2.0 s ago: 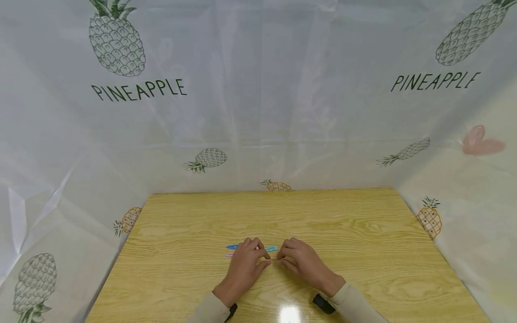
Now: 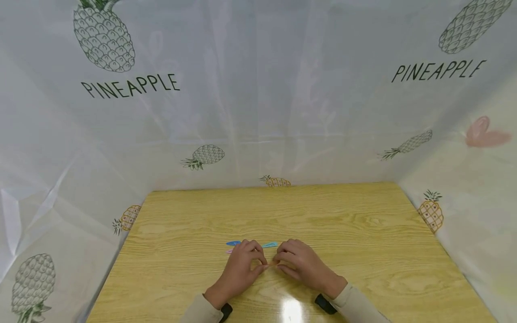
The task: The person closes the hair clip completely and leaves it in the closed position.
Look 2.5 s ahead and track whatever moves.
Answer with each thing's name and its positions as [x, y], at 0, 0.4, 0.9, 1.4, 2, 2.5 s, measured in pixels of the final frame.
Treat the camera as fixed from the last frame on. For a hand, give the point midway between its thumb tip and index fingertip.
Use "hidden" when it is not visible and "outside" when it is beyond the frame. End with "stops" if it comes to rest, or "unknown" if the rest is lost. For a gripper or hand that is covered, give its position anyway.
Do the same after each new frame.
small orange hair clip: [271, 265] [271, 264] [270, 260] [271, 256] [271, 253] [271, 252]
left hand: [269, 273] [268, 273] [268, 266] [269, 263] [273, 258] [271, 258]
right hand: [276, 271] [275, 270] [274, 266] [275, 262] [276, 256] [274, 256]

